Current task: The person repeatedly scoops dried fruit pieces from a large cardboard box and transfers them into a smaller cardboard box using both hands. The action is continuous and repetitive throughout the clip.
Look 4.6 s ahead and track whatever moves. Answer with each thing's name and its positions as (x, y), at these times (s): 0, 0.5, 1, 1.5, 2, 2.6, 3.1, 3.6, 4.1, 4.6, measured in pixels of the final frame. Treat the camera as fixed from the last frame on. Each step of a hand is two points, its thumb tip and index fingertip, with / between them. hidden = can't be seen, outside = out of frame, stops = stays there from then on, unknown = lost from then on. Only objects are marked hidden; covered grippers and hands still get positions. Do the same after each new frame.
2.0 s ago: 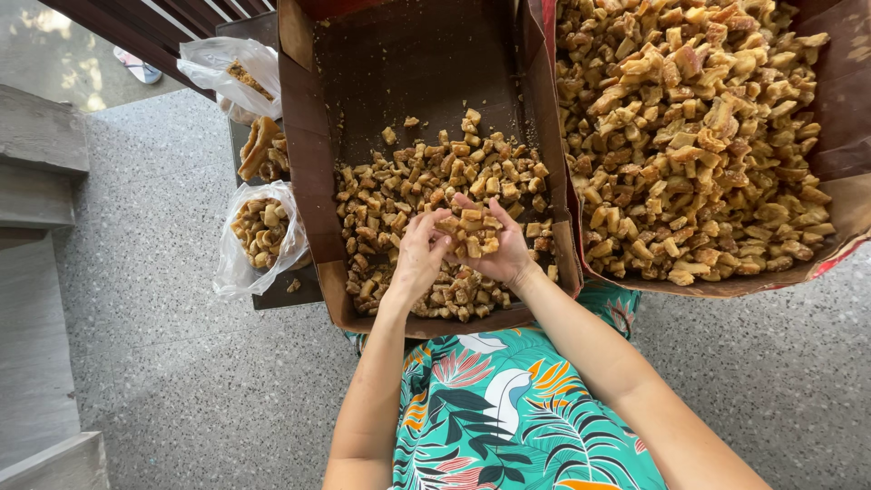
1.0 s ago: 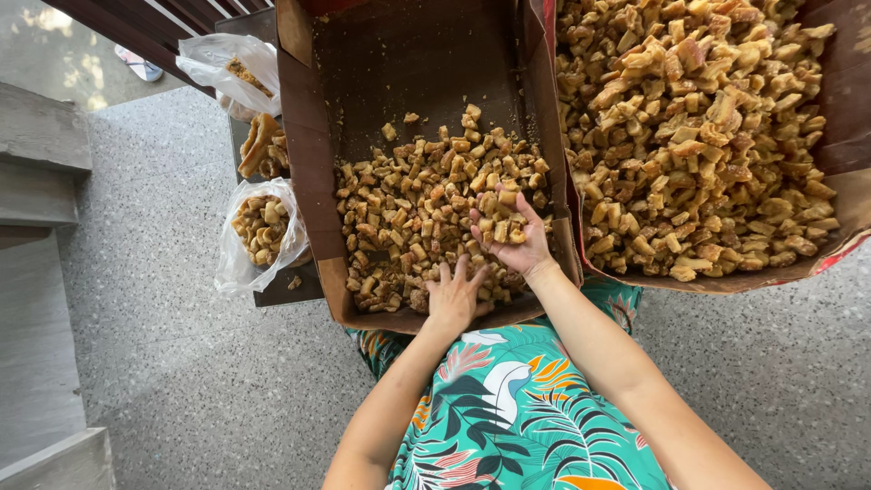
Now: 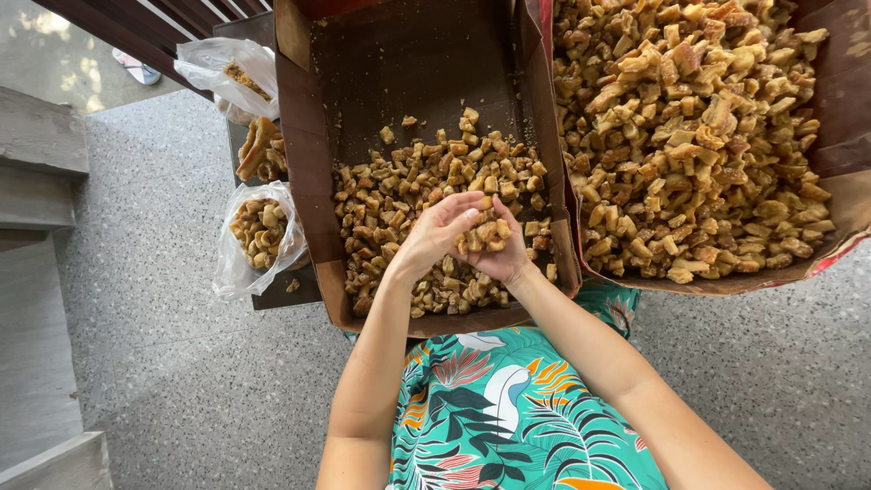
handful of golden dried fruit pieces: (487, 231) (485, 225) (483, 224) (629, 121) hidden hidden hidden hidden hidden hidden
small pile of golden dried fruit pieces: (425, 204) (425, 204) (425, 204) (425, 204) (425, 204) (441, 244) (447, 254) (444, 251) (434, 232) (456, 248)
left hand: (475, 211)/(481, 192) (426, 245)/(424, 229) (451, 250)/(455, 223) (373, 272)/(363, 247) (367, 256)/(356, 236) (384, 198)/(361, 172) (438, 227)/(427, 213) (454, 208)/(451, 189) (454, 263)/(448, 227) (385, 163)/(386, 143)
right hand: (496, 199)/(468, 199) (500, 197)/(476, 189) (505, 201)/(475, 193) (642, 92)/(626, 84) (640, 59)/(638, 48) (478, 242)/(484, 214) (466, 165)/(478, 135) (468, 203)/(470, 193) (455, 164)/(452, 148) (448, 151)/(451, 133)

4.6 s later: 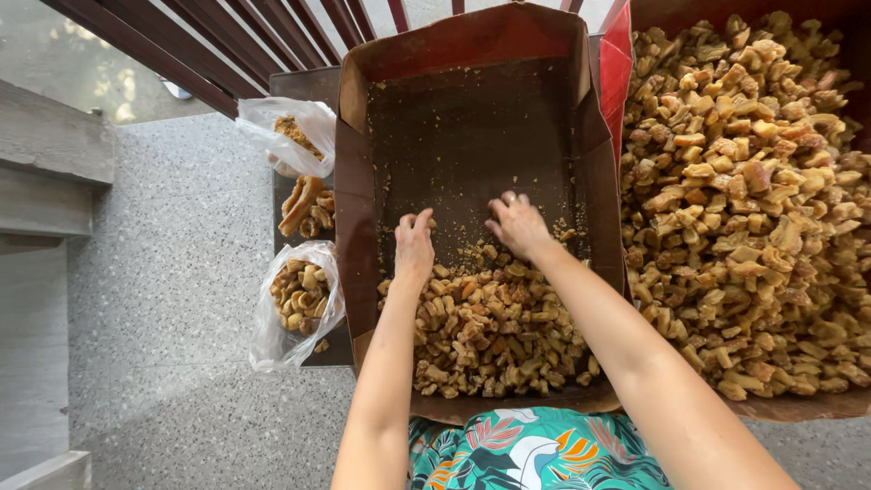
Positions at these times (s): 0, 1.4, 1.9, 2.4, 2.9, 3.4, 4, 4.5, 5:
handful of golden dried fruit pieces: hidden (514, 330) (524, 328) (531, 324) (535, 322) (537, 324) (545, 319) (539, 321) (536, 323)
small pile of golden dried fruit pieces: (490, 329) (488, 371) outside stops
left hand: (425, 231)/(429, 212) (446, 340)/(451, 319) (508, 347)/(533, 315) (518, 339)/(512, 294) (524, 363)/(509, 340) (511, 353)/(511, 318) (484, 285)/(483, 265) (462, 297)/(484, 295) (514, 314)/(515, 303)
right hand: (489, 223)/(494, 204) (523, 313)/(503, 306) (551, 297)/(514, 289) (552, 298)/(517, 292) (558, 301)/(528, 291) (558, 301)/(527, 287) (570, 302)/(541, 290) (562, 300)/(533, 290) (558, 301)/(525, 290)

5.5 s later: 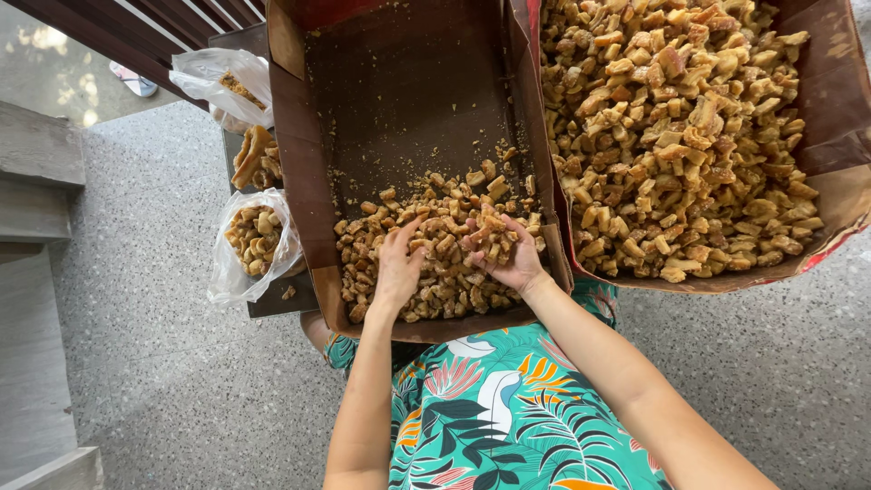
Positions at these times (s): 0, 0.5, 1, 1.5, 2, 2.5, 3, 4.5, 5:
handful of golden dried fruit pieces: (494, 238) (623, 78) hidden hidden hidden hidden hidden hidden hidden
handful of golden dried fruit pieces: hidden hidden hidden hidden (460, 246) (459, 243) (461, 252) (484, 236) (503, 223)
left hand: (423, 250)/(416, 217) (442, 263)/(418, 223) (442, 270)/(418, 242) (449, 258)/(428, 228) (413, 262)/(439, 214) (421, 255)/(434, 226) (437, 247)/(434, 254) (429, 237)/(431, 222) (462, 268)/(448, 234)
right hand: (506, 213)/(482, 207) (667, 21)/(615, 52) (508, 186)/(498, 190) (479, 217)/(461, 214) (480, 211)/(448, 210) (484, 208)/(447, 212) (466, 230)/(445, 227) (502, 204)/(474, 207) (531, 199)/(499, 193)

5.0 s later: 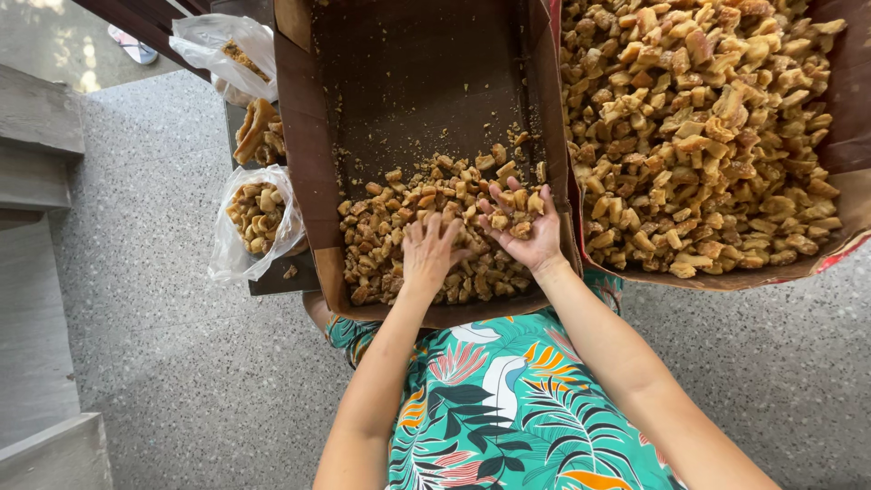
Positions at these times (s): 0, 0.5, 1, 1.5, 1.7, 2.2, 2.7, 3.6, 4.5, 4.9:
handful of golden dried fruit pieces: (514, 211) (507, 215) (504, 221) (502, 218) (498, 220) (782, 101) hidden hidden hidden hidden
left hand: (469, 255)/(457, 220) (444, 230)/(448, 214) (468, 244)/(509, 199) (482, 233)/(494, 180) (445, 210)/(449, 172) (479, 240)/(473, 210) (500, 256)/(511, 232) (413, 195)/(433, 196) (418, 190)/(438, 184) (395, 191)/(401, 182)
right hand: (545, 187)/(512, 180) (533, 189)/(500, 182) (526, 191)/(489, 186) (525, 190)/(488, 189) (522, 190)/(491, 190) (848, 57)/(804, 57) (548, 188)/(553, 157) (477, 183)/(443, 189) (476, 196)/(438, 203) (482, 196)/(446, 205)

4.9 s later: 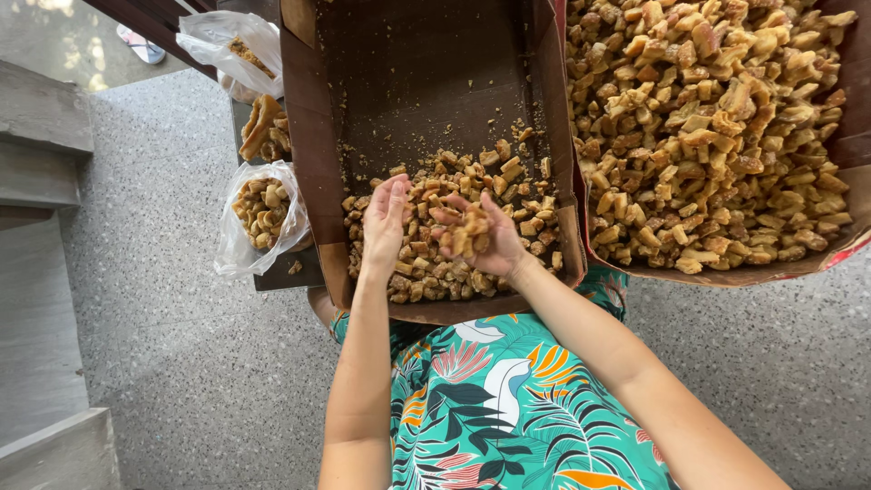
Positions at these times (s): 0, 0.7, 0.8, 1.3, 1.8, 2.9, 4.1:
handful of golden dried fruit pieces: (468, 231) (515, 217) (511, 218) (495, 227) (510, 215) (497, 220) hidden
left hand: (400, 187)/(407, 178) (436, 235)/(431, 215) (428, 235)/(424, 215) (450, 208)/(457, 201) (452, 233)/(464, 202) (414, 227)/(415, 209) (439, 245)/(424, 216)
right hand: (488, 192)/(451, 202) (541, 182)/(506, 178) (536, 182)/(503, 180) (525, 187)/(483, 186) (541, 181)/(506, 177) (519, 185)/(491, 190) (508, 178)/(495, 180)

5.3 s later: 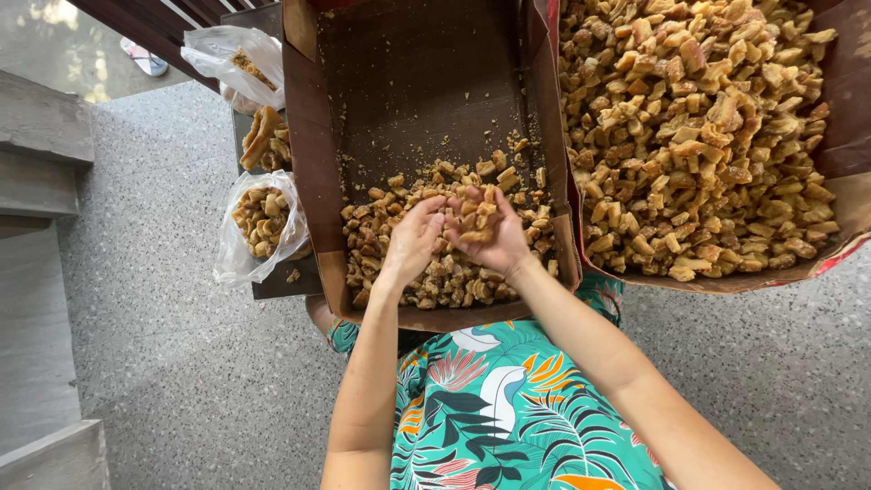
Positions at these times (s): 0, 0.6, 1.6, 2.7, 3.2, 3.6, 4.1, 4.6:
handful of golden dried fruit pieces: (475, 216) (518, 210) (507, 216) (524, 210) (505, 217) (489, 225) (492, 230) (524, 204)
left hand: (439, 215)/(440, 197) (467, 279)/(452, 245) (443, 282)/(443, 265) (473, 254)/(465, 219) (446, 250)/(443, 230) (468, 244)/(487, 202) (484, 248)/(498, 206) (385, 250)/(375, 227)
right hand: (500, 193)/(468, 193) (538, 187)/(520, 179) (520, 195)/(506, 182) (538, 185)/(523, 177) (527, 191)/(505, 182) (505, 202)/(477, 197) (500, 202)/(479, 201) (540, 174)/(521, 177)

